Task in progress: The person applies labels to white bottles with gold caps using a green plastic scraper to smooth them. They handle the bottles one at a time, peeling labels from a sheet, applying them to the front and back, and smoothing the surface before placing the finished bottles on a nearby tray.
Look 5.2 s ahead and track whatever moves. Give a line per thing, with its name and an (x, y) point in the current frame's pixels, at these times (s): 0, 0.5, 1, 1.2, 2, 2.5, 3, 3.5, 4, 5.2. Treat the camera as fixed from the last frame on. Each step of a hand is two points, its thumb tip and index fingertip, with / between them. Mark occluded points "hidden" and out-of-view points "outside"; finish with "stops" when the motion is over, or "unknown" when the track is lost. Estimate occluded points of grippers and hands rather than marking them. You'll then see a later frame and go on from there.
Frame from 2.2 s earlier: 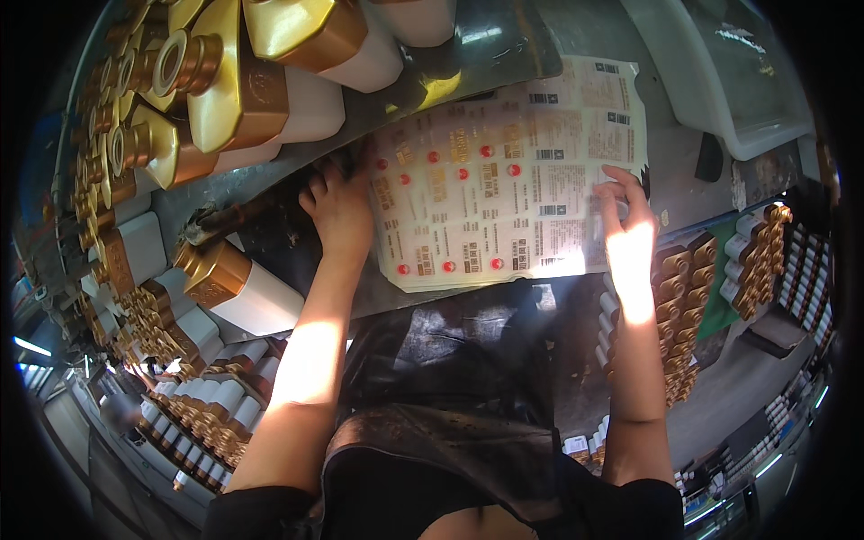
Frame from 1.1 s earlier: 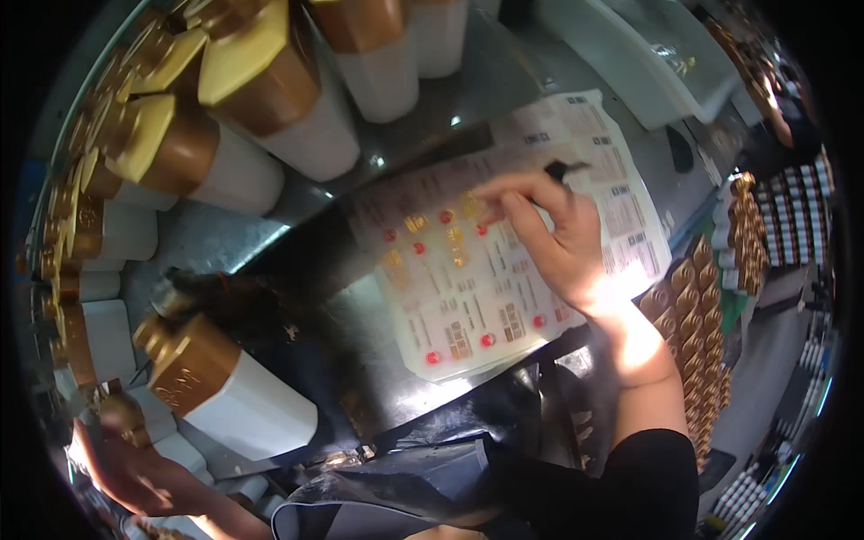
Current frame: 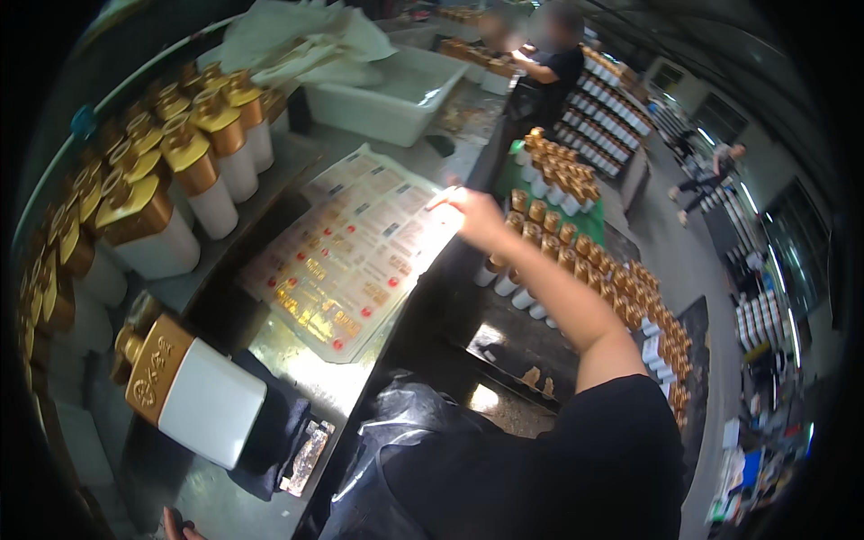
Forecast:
green plastic scraper: (440, 144) (441, 146) (460, 142) (471, 140) (367, 176) (376, 170) (379, 279) (290, 387) hidden (293, 376)
clear printed label with barcode: (362, 163) (362, 163) (362, 163) (362, 163) (332, 179) (336, 161) (295, 319) (239, 448) (213, 432) (202, 413)
metal tweezers: hidden hidden hidden hidden (328, 144) (355, 118) (262, 233) (218, 313) (182, 290) hidden
left hand: (183, 529)/(172, 512) outside outside (285, 539)/outside outside (148, 535)/(159, 533) (279, 378)/(231, 329) (246, 446)/(222, 423) (227, 492)/(209, 469) (197, 438)/(147, 413)
right hand: (444, 211)/(436, 206) (440, 145)/(455, 134) (457, 133)/(457, 124) (472, 117)/(462, 122) (337, 179)/(334, 169) (342, 154)/(342, 152) (301, 300)/(294, 284) (256, 415)/(246, 398) (221, 396)/(221, 374) (209, 376)/(191, 311)

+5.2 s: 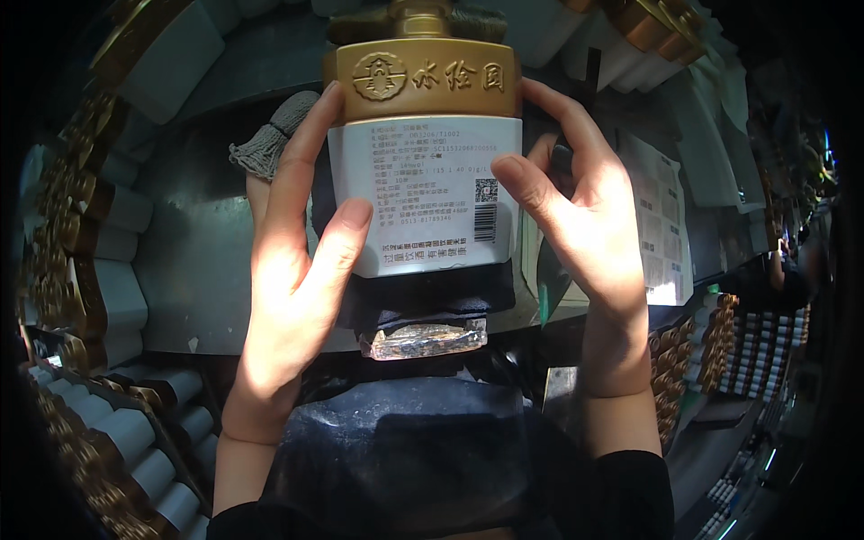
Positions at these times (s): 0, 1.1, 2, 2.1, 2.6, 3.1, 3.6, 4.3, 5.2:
green plastic scraper: (551, 277) (571, 294) (532, 256) (539, 270) (541, 277) (541, 284) (535, 302) (533, 287) (525, 292)
clear printed label with barcode: (432, 192) (438, 209) (427, 204) (428, 196) (435, 197) (432, 194) (436, 187) (438, 194) (432, 188)
left hand: (372, 204)/(328, 102) (406, 243)/(319, 103) (409, 162)/(322, 61) (403, 147)/(315, 61) (407, 172)/(323, 75) (401, 188)/(307, 74) (394, 245)/(382, 149) (391, 244)/(380, 164) (392, 239)/(374, 153)
right hand: (488, 168)/(522, 92) (488, 191)/(518, 99) (472, 160)/(516, 87) (479, 152)/(516, 92) (478, 172)/(513, 102) (476, 186)/(507, 107) (463, 229)/(507, 111) (480, 182)/(508, 115) (475, 185)/(507, 116)

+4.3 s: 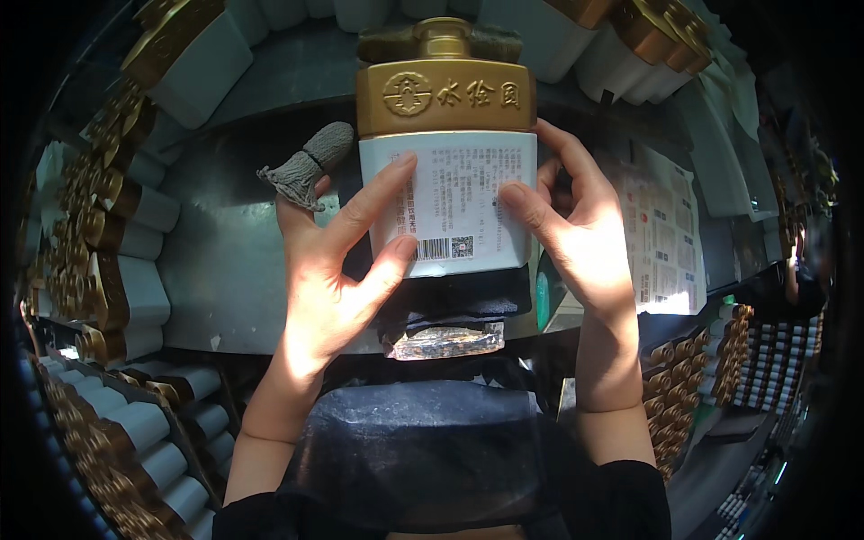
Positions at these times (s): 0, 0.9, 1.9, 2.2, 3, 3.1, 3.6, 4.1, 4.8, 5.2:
green plastic scraper: (547, 290) (540, 296) hidden hidden (641, 192) (636, 173) (433, 87) (473, 276) (495, 288) (505, 301)
metal tweezers: hidden hidden (582, 187) (622, 178) (683, 144) (689, 140) (590, 35) (580, 357) (597, 348) (588, 332)
left hand: (415, 248)/(406, 174) (416, 244)/(400, 164) (418, 246)/(402, 156) (369, 215)/(340, 131) (439, 261)/(369, 127) (444, 264)/(370, 128) (410, 249)/(350, 135) (340, 237)/(325, 167) (361, 243)/(336, 172) (401, 289)/(431, 228)
right hand: (498, 191)/(523, 128) (493, 195)/(522, 130) (489, 247)/(502, 147) (515, 227)/(544, 131) (654, 131)/(617, 108) (649, 137)/(634, 110) (461, 120)/(434, 88) (489, 297)/(482, 278) (519, 296)/(507, 290) (534, 311)/(520, 293)

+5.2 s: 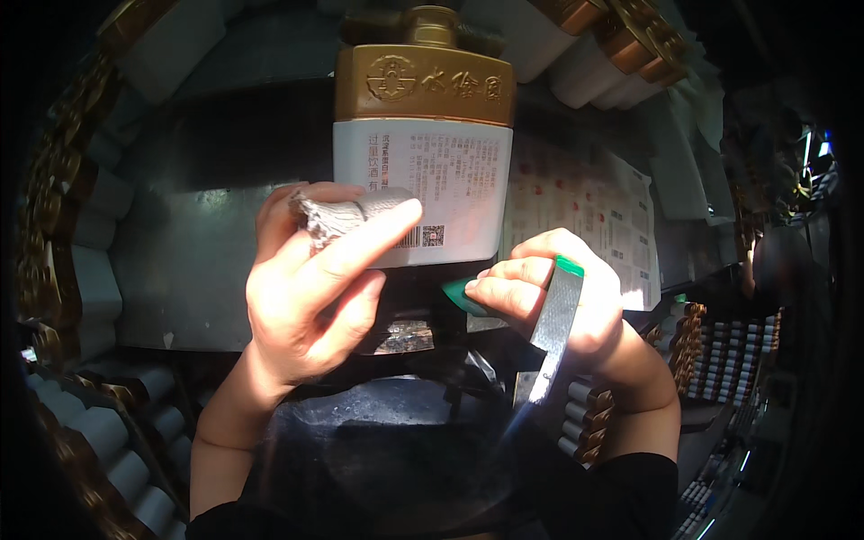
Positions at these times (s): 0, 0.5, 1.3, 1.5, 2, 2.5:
green plastic scraper: (470, 293) (390, 61) (477, 104) (373, 245) (437, 397) (559, 330)
metal tweezers: (553, 324) outside (616, 93) (332, 340) (465, 385) (595, 200)
left hand: (364, 280)/(398, 217) (255, 254)/(266, 193) (262, 236)/(275, 182) (233, 250)/(232, 199) (367, 285)/(260, 138) (394, 278)/(432, 154)
right hand: (498, 303)/(486, 285) (394, 104)/(392, 59) (457, 152)/(448, 124) (358, 293)/(348, 278) (460, 361)/(457, 351) (551, 253)/(529, 197)

